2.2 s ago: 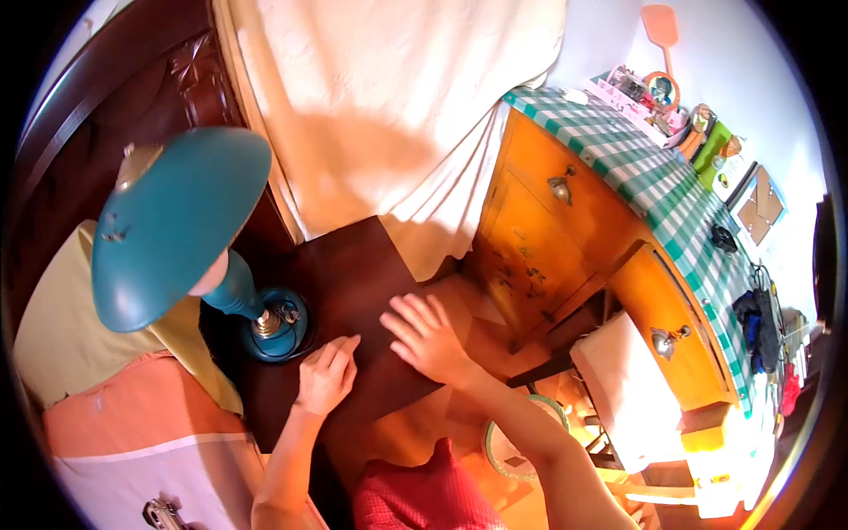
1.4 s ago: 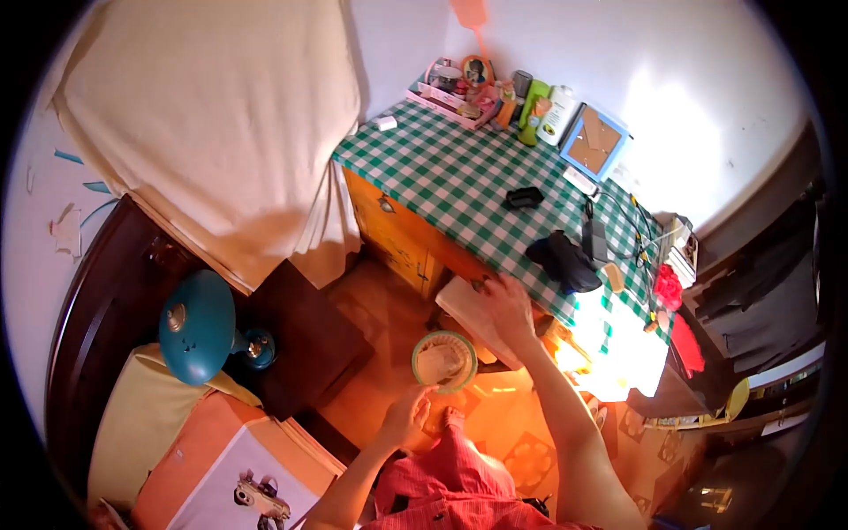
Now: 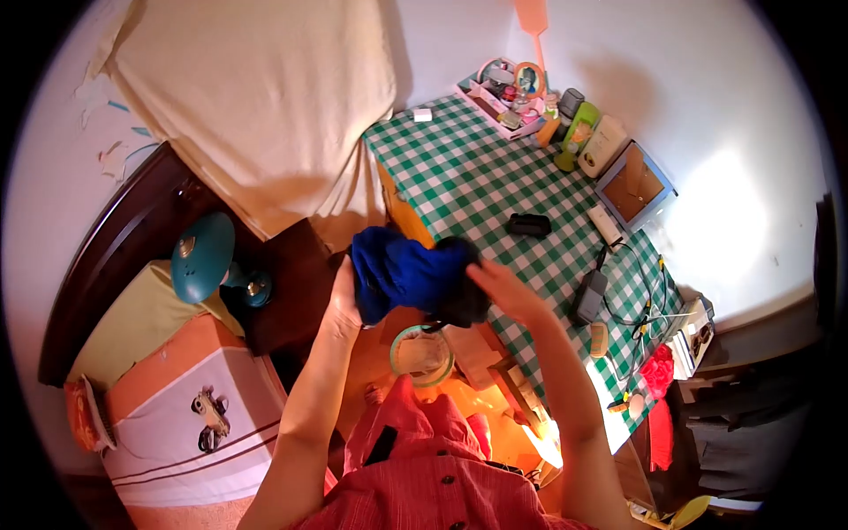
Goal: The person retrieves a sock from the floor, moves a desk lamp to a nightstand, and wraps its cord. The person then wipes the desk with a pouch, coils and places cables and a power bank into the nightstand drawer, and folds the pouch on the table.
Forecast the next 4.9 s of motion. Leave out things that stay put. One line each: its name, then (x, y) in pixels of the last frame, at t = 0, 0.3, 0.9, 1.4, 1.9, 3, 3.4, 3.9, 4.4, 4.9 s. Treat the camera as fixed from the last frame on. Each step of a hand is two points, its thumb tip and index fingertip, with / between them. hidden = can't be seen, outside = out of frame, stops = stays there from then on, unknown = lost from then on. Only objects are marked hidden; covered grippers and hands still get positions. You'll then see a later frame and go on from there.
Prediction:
black and blue cloth: (413, 277) (377, 285) (408, 274) (376, 262) (360, 211) (347, 152) (413, 133) (443, 171) (453, 174) (440, 154)
left hand: (360, 243)/(392, 240) (306, 260)/(339, 252) (320, 264)/(334, 262) (283, 242)/(278, 224) (310, 207)/(316, 199) (302, 143)/(300, 134) (376, 78)/(377, 71) (406, 159)/(409, 157) (430, 153)/(420, 146) (413, 119)/(412, 109)
right hand: (478, 266)/(466, 266) (461, 249)/(448, 257) (488, 263)/(488, 259) (477, 232)/(476, 212) (426, 204)/(415, 185) (407, 169)/(413, 161) (499, 120)/(500, 113) (495, 191)/(494, 182) (487, 181)/(503, 187) (429, 160)/(440, 146)

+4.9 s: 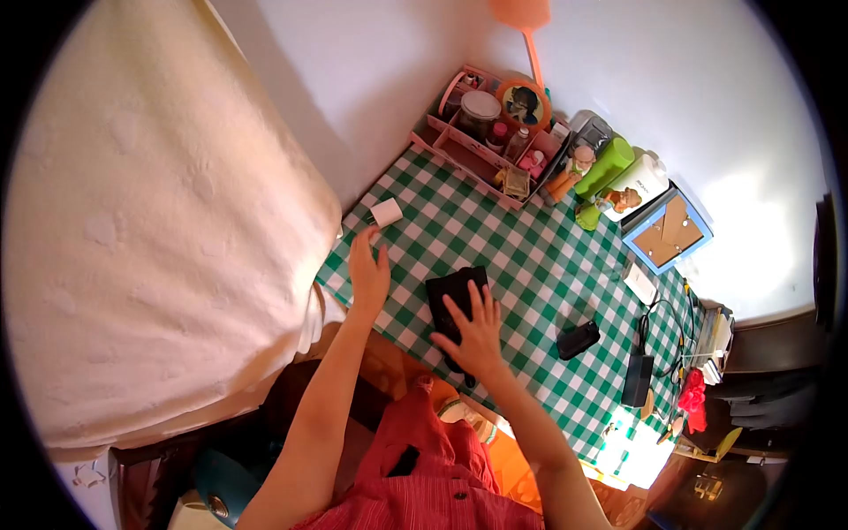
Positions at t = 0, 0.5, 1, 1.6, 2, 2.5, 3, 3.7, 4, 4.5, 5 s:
black and blue cloth: (457, 311) (483, 262) (416, 184) (373, 233) (370, 250) (380, 289) (503, 294) (504, 344) (512, 375) (534, 404) (534, 404)
white charger plug: (386, 212) (361, 257) (362, 277) (317, 298) (321, 269) (341, 254) (395, 266) stops
left hand: (385, 248)/(377, 230) (365, 272)/(346, 251) (365, 284)/(345, 269) (322, 309)/(304, 295) (318, 282)/(306, 262) (342, 266)/(324, 245) (397, 277)/(382, 254) (407, 291)/(397, 266) (460, 367)/(457, 347) (471, 452)/(472, 442) (451, 454)/(448, 445)
right hand: (445, 327)/(453, 299) (466, 266)/(477, 239) (400, 184)/(404, 159) (351, 248)/(347, 223) (352, 271)/(344, 248) (364, 314)/(356, 290) (485, 296)/(494, 272) (491, 358)/(499, 333) (499, 394)/(506, 373) (523, 436)/(522, 429) (496, 459)/(495, 448)

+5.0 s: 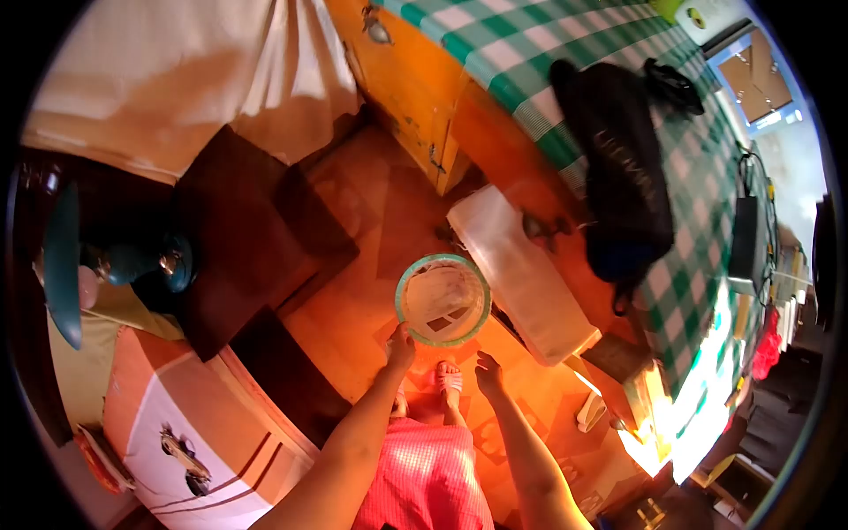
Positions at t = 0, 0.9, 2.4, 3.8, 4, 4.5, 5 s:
green-rimmed wastebasket: (443, 301) (470, 356) (551, 417) (551, 417) (551, 417) hidden hidden
white cushioned stool: (521, 274) (521, 274) (503, 299) (359, 316) stops
left hand: (410, 335)/(408, 319) (438, 378)/(426, 367) (471, 312)/(474, 302) (486, 356)/(470, 319) (670, 333)/(704, 287) (682, 320)/(692, 288) (762, 226)/(740, 208)
right hand: (474, 367)/(476, 348) (488, 381)/(496, 376) (622, 435)/(632, 423) (707, 360)/(726, 334) (707, 358)/(726, 332) (712, 364)/(732, 339) (759, 239)/(772, 236)

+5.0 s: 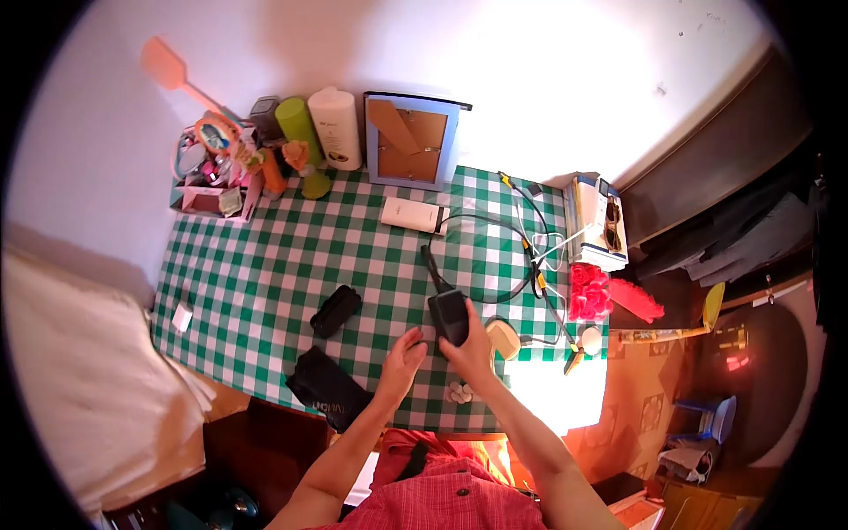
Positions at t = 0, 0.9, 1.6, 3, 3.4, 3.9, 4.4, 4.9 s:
dark gray power bank with strap: (450, 318) (387, 344) (393, 339) (390, 359) stops
black cable with yellow plugs: (497, 258) (497, 258) (496, 259) (401, 297) (364, 314) (371, 335) (372, 354) (361, 331)
left hand: (423, 346)/(418, 330) (390, 324)/(383, 319) (401, 328)/(377, 312) (337, 292)/(360, 278) (304, 345)/(327, 317) (290, 358)/(321, 317) (324, 333)/(350, 303) (306, 320)/(327, 303)
right hand: (440, 338)/(471, 300) (509, 283)/(512, 276) (540, 245)/(540, 246) (407, 366)/(392, 356) (438, 363)/(432, 351) (519, 289)/(508, 276) (447, 406)/(446, 391) (520, 366)/(499, 351)

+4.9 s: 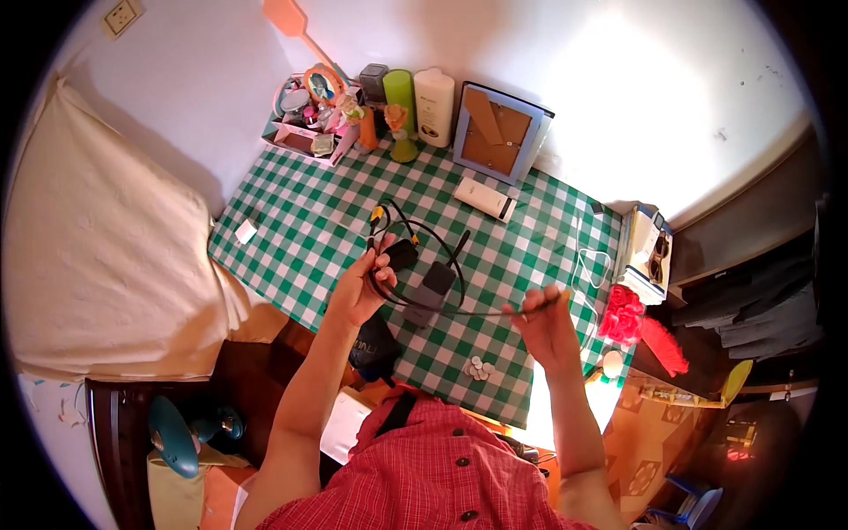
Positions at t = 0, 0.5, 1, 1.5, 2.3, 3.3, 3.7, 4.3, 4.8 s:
black cable with yellow plugs: (413, 268) (403, 270) (437, 284) (446, 273) (443, 300) (440, 249) (452, 247) (478, 230) (499, 243)
left hand: (368, 247)/(391, 239) (364, 244)/(390, 240) (409, 270)/(435, 276) (452, 299)/(449, 288) (428, 297)/(423, 293) (386, 224)/(391, 241) (396, 242)/(409, 247) (420, 229)/(443, 235) (448, 232)/(465, 240)
right hand: (541, 323)/(527, 303) (541, 290)/(542, 283) (490, 272)/(474, 252) (464, 299)/(458, 286) (475, 254)/(469, 211) (519, 217)/(491, 209) (504, 223)/(496, 203) (532, 221)/(532, 203) (553, 246)/(553, 232)

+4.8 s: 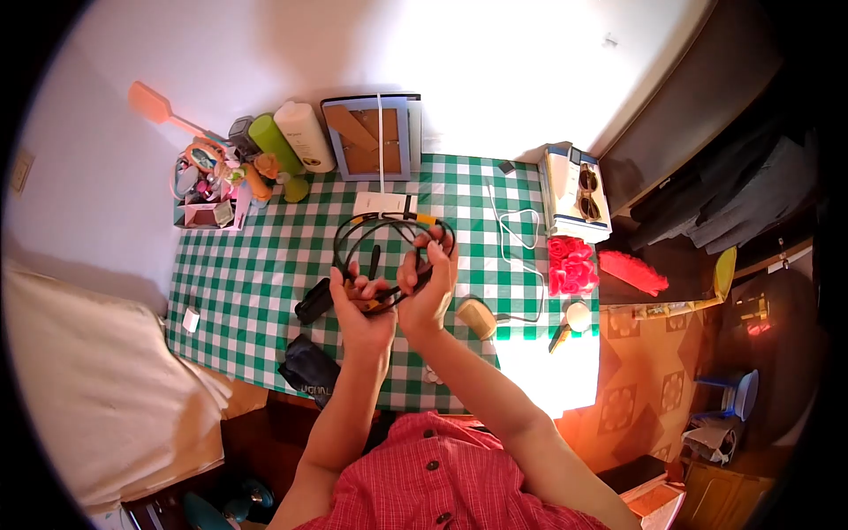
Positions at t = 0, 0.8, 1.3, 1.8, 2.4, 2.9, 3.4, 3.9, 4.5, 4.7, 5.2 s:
black cable with yellow plugs: (390, 257) (363, 261) (355, 262) (352, 263) (358, 243) (302, 291) (255, 301) (222, 298) (240, 317) (225, 317) (237, 336)
thin white cable: (517, 238) (515, 230) (468, 226) (468, 234) (391, 280) (343, 280) (302, 287) (245, 265) (280, 285) (282, 301) (267, 328)
left hand: (334, 269)/(355, 268) (316, 261)/(331, 265) (314, 264)/(328, 265) (317, 266)/(326, 271) (367, 246)/(363, 237) (291, 282)/(301, 277) (266, 302)/(267, 292) (213, 287)/(212, 287) (235, 311)/(232, 305) (238, 318)/(226, 312) (251, 343)/(246, 332)
right hand: (435, 244)/(432, 229) (522, 266)/(524, 265) (472, 231)/(475, 230) (455, 236)/(463, 234) (400, 251)/(392, 255) (342, 245)/(346, 237) (289, 290)/(289, 278) (305, 342)/(301, 332) (340, 288)/(340, 262) (324, 300)/(328, 297) (256, 315)/(266, 310)

